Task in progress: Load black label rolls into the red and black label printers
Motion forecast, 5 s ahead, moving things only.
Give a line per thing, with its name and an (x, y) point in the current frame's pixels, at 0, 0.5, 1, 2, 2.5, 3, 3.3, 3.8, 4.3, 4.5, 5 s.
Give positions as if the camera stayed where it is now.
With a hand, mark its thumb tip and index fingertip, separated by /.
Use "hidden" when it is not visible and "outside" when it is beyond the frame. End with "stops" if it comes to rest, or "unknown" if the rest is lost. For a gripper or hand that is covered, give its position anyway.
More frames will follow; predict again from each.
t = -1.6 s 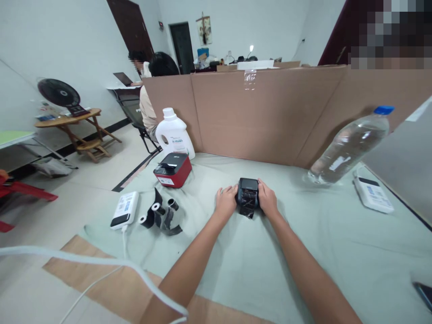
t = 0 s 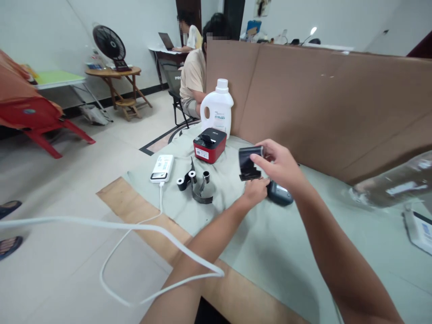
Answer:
black label roll: (250, 160) (215, 168) (258, 154) (257, 154) (256, 154) (217, 169) (214, 171) stops
black label roll: (182, 184) (182, 184) (182, 184) (182, 184) (182, 184) (182, 184) (182, 184) (178, 186) (311, 156) (302, 170) (283, 185)
right hand: (251, 156)/(254, 152) (218, 151)/(221, 158) (263, 142)/(263, 153) (256, 154)/(256, 152) (256, 155)/(257, 152) (215, 171)/(215, 171) (210, 172)/(213, 169) (175, 184)/(174, 183) (311, 157)/(297, 153) (311, 168)/(306, 170) (290, 176)/(287, 176)

